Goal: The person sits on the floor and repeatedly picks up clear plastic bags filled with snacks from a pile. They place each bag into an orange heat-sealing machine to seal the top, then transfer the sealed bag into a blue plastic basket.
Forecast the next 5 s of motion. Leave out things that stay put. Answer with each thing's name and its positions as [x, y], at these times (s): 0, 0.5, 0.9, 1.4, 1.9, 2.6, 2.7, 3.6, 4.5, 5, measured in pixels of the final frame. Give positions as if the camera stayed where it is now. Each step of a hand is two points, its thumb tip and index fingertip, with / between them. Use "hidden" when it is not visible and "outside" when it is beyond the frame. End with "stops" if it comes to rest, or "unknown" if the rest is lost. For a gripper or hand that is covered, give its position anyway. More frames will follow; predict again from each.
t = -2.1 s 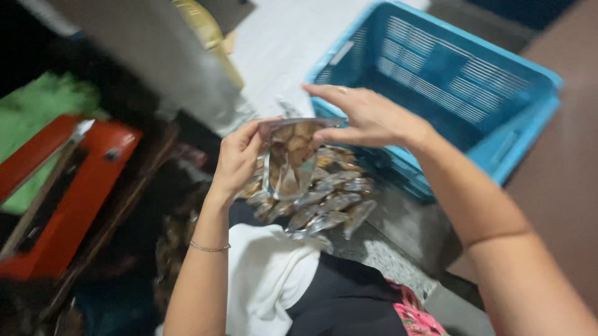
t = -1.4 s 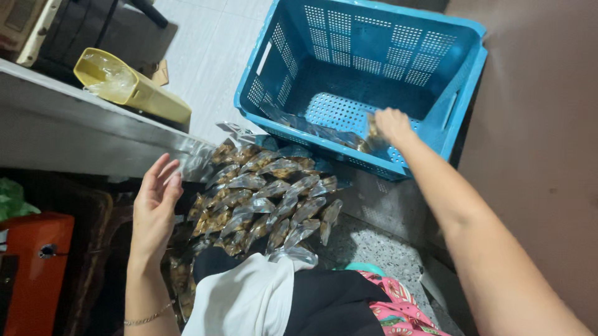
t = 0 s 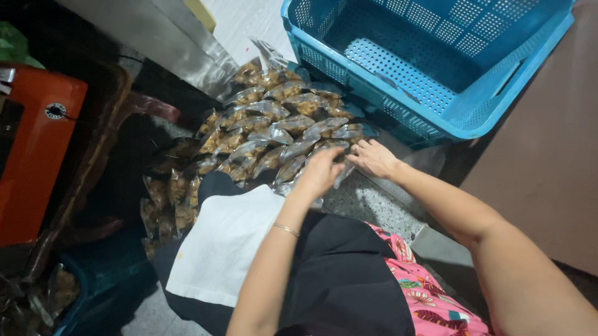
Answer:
clear snack bag: [344, 170] [325, 163] [113, 201] outside outside outside outside outside outside outside
orange heat sealer lever: outside outside outside outside [5, 137] [8, 139] [11, 138] [2, 143] outside outside
left hand: [343, 167]/[341, 149] [286, 163]/[292, 143] [13, 205]/[34, 205] outside outside outside outside outside outside outside
right hand: [359, 165]/[351, 160] [309, 138]/[305, 129] [124, 226]/[111, 179] outside/[1, 257] outside outside outside outside outside [16, 258]/[16, 222]

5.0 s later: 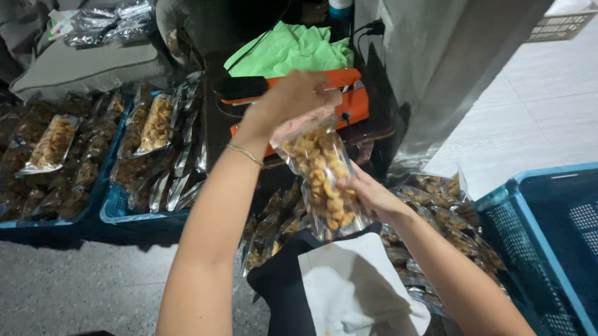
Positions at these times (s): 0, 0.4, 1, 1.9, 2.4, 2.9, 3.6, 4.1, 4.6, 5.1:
clear snack bag: [322, 175] [396, 188] outside outside outside outside outside outside hidden hidden
clear snack bag: hidden hidden hidden [466, 322] [466, 322] [466, 322] [466, 322] [466, 322] [463, 312] [461, 243]
left hand: [336, 100]/[325, 88] [347, 140]/[343, 134] outside [559, 239]/[564, 216] [524, 266]/[529, 243] [492, 251]/[495, 229] [481, 258]/[482, 236] [429, 305]/[429, 294] [445, 326]/[450, 305] [436, 194]/[430, 191]
right hand: [339, 182]/[333, 159] [412, 210]/[407, 176] outside outside outside outside [554, 261]/[538, 260] [503, 326]/[495, 313] [476, 330]/[480, 326] [481, 265]/[470, 209]

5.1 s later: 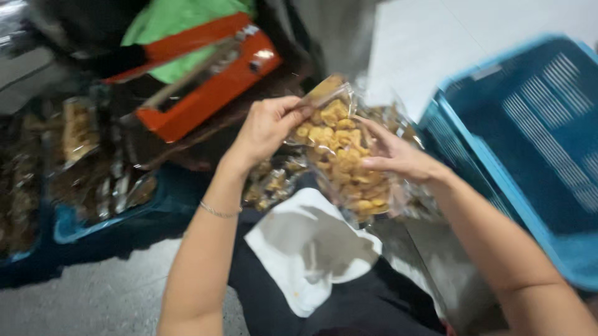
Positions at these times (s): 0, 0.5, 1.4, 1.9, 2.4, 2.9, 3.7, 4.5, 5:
clear snack bag: [344, 151] [200, 139] [190, 123] [189, 122] [190, 123] [193, 122] [191, 122] [263, 139] [382, 141]
orange heat sealer lever: [168, 49] [158, 56] [177, 62] [180, 63] [188, 64] [190, 60] [192, 61] [169, 41] [169, 41]
left hand: [305, 113]/[305, 112] [98, 28]/[101, 30] [122, 52]/[124, 62] [129, 55]/[130, 62] [135, 53]/[134, 57] [134, 52]/[131, 52] [130, 50]/[130, 53] [239, 84]/[237, 79] [350, 120]/[364, 113]
right hand: [360, 164]/[355, 120] [200, 118]/[200, 123] [180, 99]/[190, 109] [178, 98]/[185, 107] [180, 99]/[187, 107] [181, 96]/[184, 109] [181, 95]/[187, 106] [265, 150]/[268, 106] [403, 155]/[421, 94]

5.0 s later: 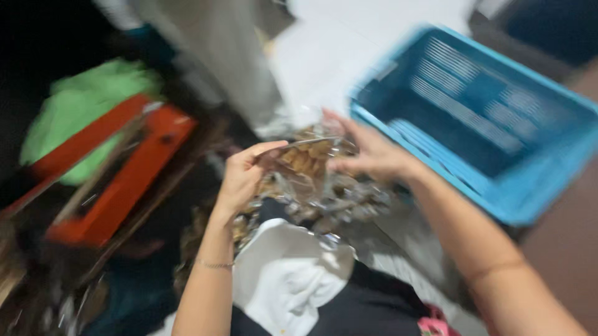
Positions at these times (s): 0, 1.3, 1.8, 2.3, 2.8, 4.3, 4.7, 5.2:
clear snack bag: [308, 163] [380, 116] stops
clear snack bag: hidden [341, 241] [341, 241] [334, 243] [325, 226] [40, 247] [38, 245] [44, 245]
orange heat sealer lever: [67, 151] [67, 151] [67, 151] [67, 151] [67, 151] [96, 154] [99, 152] [104, 153]
left hand: [275, 155]/[285, 145] [262, 172]/[261, 158] [312, 197]/[311, 185] [324, 245]/[327, 235] [302, 221]/[316, 206] outside outside outside
right hand: [328, 169]/[323, 114] [386, 113]/[385, 110] [384, 100]/[386, 83] [338, 257]/[339, 241] [332, 213]/[327, 197] [61, 208]/[68, 220] [60, 205]/[68, 217] [62, 207]/[77, 217]

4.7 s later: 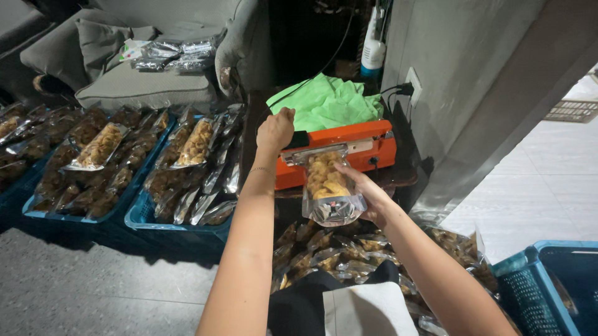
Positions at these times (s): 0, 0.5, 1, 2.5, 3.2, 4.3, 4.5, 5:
clear snack bag: [330, 185] [330, 186] [330, 188] [343, 203] [508, 289] outside [583, 335] [578, 326]
orange heat sealer lever: [332, 135] [331, 137] [332, 138] [326, 116] stops
left hand: [292, 110]/[288, 115] [288, 112]/[286, 117] [289, 112]/[287, 116] [339, 115]/[337, 105] [481, 228]/[483, 227] [536, 281]/[538, 271] [517, 280]/[519, 270] [501, 311]/[503, 301]
right hand: [338, 166]/[323, 171] [338, 167]/[324, 175] [337, 167]/[322, 175] [352, 197]/[339, 194] [516, 305]/[497, 258] outside outside/[586, 334] [573, 318]/outside

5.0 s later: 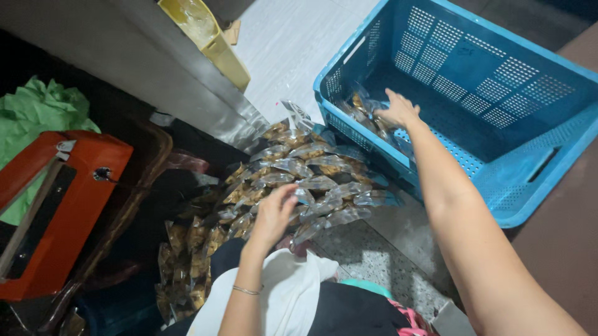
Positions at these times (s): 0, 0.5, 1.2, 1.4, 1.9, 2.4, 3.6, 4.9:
clear snack bag: [310, 230] [310, 230] [310, 230] [310, 230] [307, 233] [205, 262] outside outside
orange heat sealer lever: [22, 166] [22, 166] [22, 166] [22, 166] [22, 166] [22, 166] [58, 179] [64, 179]
left hand: [296, 198]/[296, 185] [301, 208]/[301, 196] [302, 214]/[301, 202] [308, 230]/[305, 219] [306, 235]/[305, 239] [162, 242]/[168, 235] outside outside
right hand: [376, 115]/[389, 89] [368, 109]/[360, 91] [382, 114]/[390, 87] [386, 100]/[397, 66] [316, 238]/[301, 223] [241, 256]/[233, 202] outside outside/[3, 289]

